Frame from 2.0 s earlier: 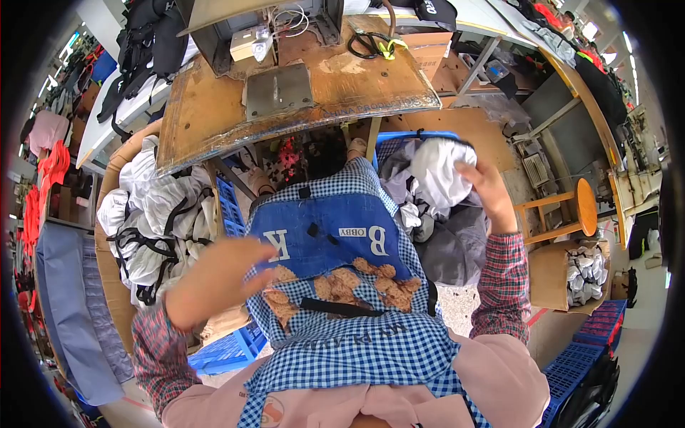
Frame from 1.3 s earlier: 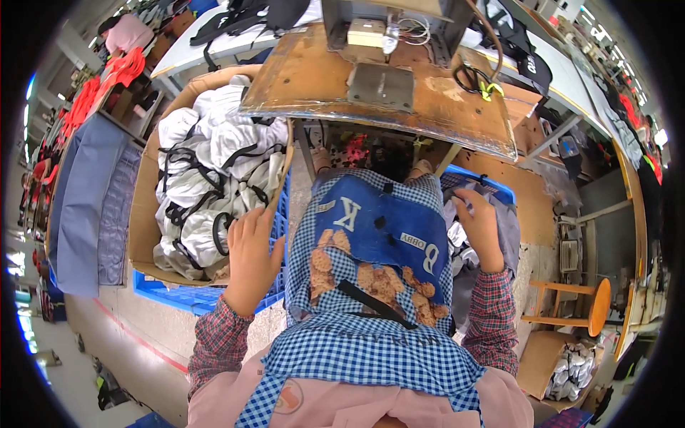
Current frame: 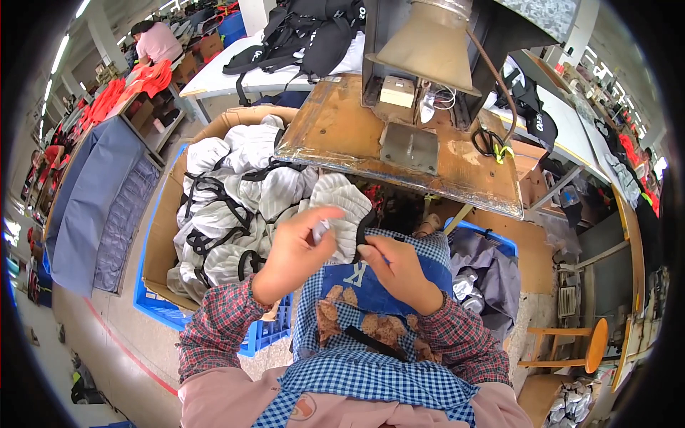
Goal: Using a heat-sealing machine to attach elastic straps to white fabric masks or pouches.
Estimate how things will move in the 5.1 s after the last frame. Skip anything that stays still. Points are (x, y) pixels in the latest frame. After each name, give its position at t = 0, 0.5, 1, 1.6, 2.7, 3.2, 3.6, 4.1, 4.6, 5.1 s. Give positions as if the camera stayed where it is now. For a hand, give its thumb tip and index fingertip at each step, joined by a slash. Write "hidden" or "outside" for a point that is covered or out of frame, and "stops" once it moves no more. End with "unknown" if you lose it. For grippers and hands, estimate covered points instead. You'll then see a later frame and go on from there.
white fabric pouch with black strap: (341, 212) (354, 214) (359, 207) (363, 203) (399, 281) (384, 268) (384, 262) (380, 212) (376, 159) (383, 140)
left hand: (328, 237)/(338, 214) (430, 315)/(426, 295) (434, 315)/(435, 306) (438, 318)/(437, 311) (409, 269)/(409, 254) (394, 252)/(400, 240) (395, 246)/(404, 237) (390, 198)/(395, 193) (386, 139)/(387, 138) (386, 128)/(382, 125)
right hand: (360, 252)/(363, 247) (381, 217)/(377, 234) (385, 209)/(378, 225) (391, 205)/(385, 218) (432, 254)/(431, 257) (420, 247)/(420, 228) (420, 241)/(416, 229) (425, 201)/(429, 197) (425, 150)/(429, 148) (427, 128)/(429, 127)

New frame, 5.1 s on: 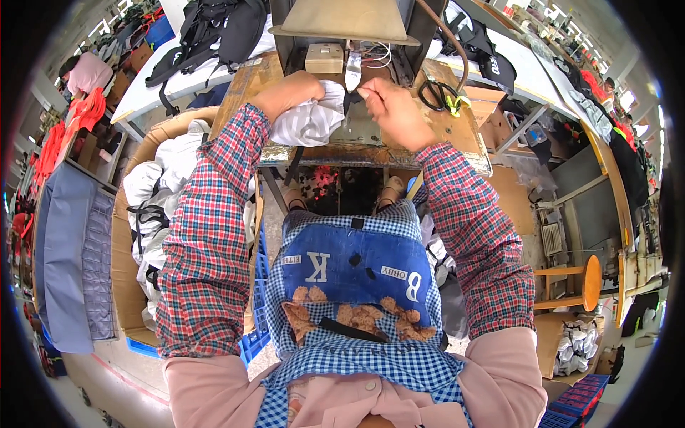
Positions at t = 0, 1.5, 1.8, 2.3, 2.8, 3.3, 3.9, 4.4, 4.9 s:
white fabric pouch with black strap: (311, 118) (305, 141) (312, 186) (324, 191) (310, 218) (318, 161) (326, 141) stops
left hand: (314, 103)/(310, 99) (313, 116)/(327, 105) (321, 159)/(337, 153) (336, 193)/(339, 161) (336, 181)/(342, 181) (335, 125)/(334, 123) (338, 102)/(340, 100) stops
right hand: (359, 93)/(362, 91) (361, 105)/(362, 117) (353, 145)/(339, 156) (342, 172)/(331, 180) (355, 170)/(353, 181) (357, 116)/(351, 126) (358, 94)/(353, 100) stops

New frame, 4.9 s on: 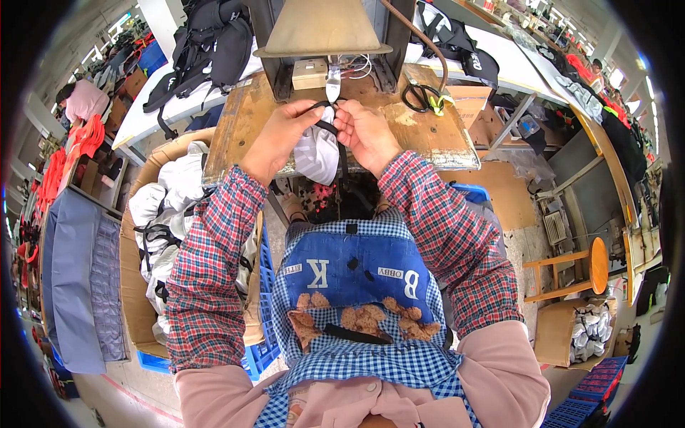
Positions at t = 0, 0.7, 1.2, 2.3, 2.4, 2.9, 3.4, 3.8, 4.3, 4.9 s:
white fabric pouch with black strap: (317, 150) (317, 149) (300, 179) (341, 223) (343, 229) (340, 236) (335, 244) (320, 241) (290, 189) (295, 144)
left hand: (322, 110)/(329, 111) (321, 108)/(327, 110) (310, 141)/(315, 139) (333, 190)/(336, 180) (331, 204)/(335, 183) (324, 217)/(329, 206) (343, 221)/(345, 206) (333, 215)/(337, 197) (316, 165)/(314, 154) (323, 124)/(324, 117)
right hand: (343, 101)/(338, 107) (344, 101)/(339, 107) (350, 135)/(348, 141) (338, 211)/(339, 168) (347, 206)/(339, 176) (359, 214)/(346, 194) (340, 197)/(341, 188) (346, 182)/(349, 179) (337, 143)/(336, 153) (345, 104)/(339, 115)

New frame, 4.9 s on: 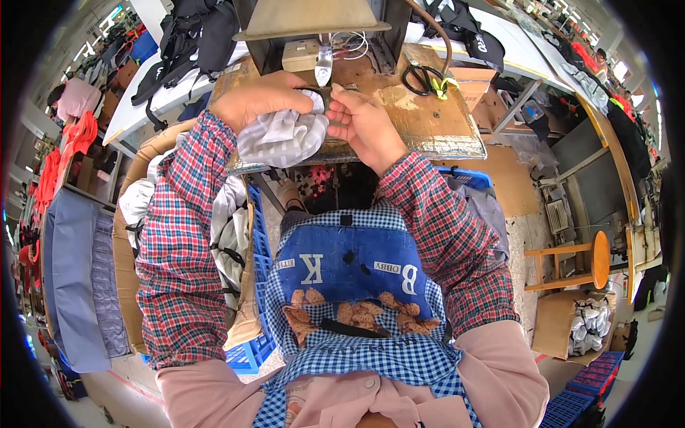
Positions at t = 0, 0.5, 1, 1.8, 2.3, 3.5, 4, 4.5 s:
white fabric pouch with black strap: (284, 134) (290, 153) (482, 225) (456, 229) (443, 232) hidden hidden hidden
left hand: (313, 111)/(316, 103) (309, 132)/(319, 117) (305, 239)/(306, 206) (278, 249)/(281, 226) (229, 174)/(217, 152) unknown
right hand: (338, 88)/(332, 100) (334, 113)/(325, 116) (504, 227)/(501, 220) (440, 200)/(439, 193) (464, 116)/(472, 124) (363, 267)/(352, 254) (367, 180)/(361, 169) (364, 259)/(359, 252)

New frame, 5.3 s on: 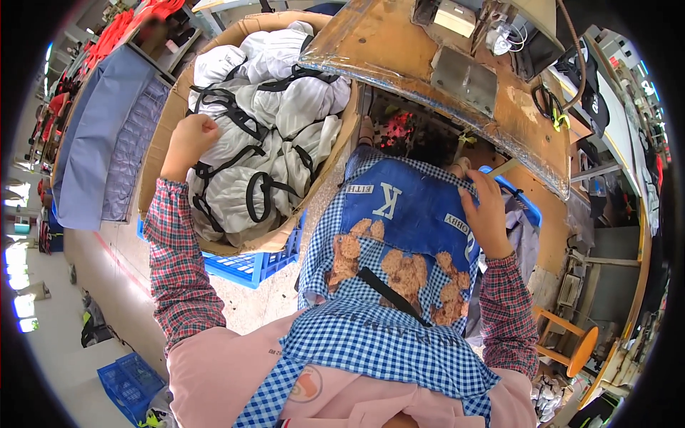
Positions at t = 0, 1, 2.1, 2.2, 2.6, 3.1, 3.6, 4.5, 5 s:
white fabric pouch with black strap: (225, 144) (417, 240) (374, 209) (374, 209) (369, 215) (408, 151) (423, 91) (434, 63) (434, 60)
left hand: (217, 131)/(212, 127) (429, 218)/(424, 179) (394, 187)/(403, 182) (395, 189)/(404, 184) (404, 197)/(409, 192) (428, 135)/(443, 129) (439, 86)/(443, 86) (442, 57)/(445, 60) (443, 53)/(448, 54)
right hand: (467, 191)/(472, 172) (435, 217)/(425, 206) (442, 194)/(443, 182) (441, 197)/(442, 183) (436, 210)/(437, 189) (479, 145)/(480, 138) (490, 93)/(488, 91) (493, 62)/(489, 59) (495, 59)/(490, 57)

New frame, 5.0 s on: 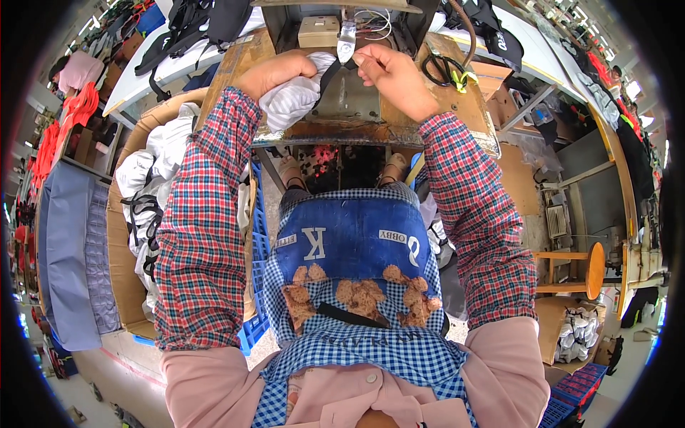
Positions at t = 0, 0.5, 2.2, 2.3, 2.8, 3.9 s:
white fabric pouch with black strap: (294, 96) (294, 141) (319, 140) (319, 139) (325, 125) (330, 123)
left hand: (307, 80)/(314, 78) (318, 112)/(327, 118) (327, 96)/(327, 98) (327, 93)/(327, 96) (332, 76)/(332, 78) (331, 71)/(334, 72)
right hand: (354, 61)/(353, 60) (352, 91)/(343, 101) (351, 85)/(348, 99) (351, 83)/(347, 96) (354, 67)/(349, 75) (355, 63)/(349, 69)

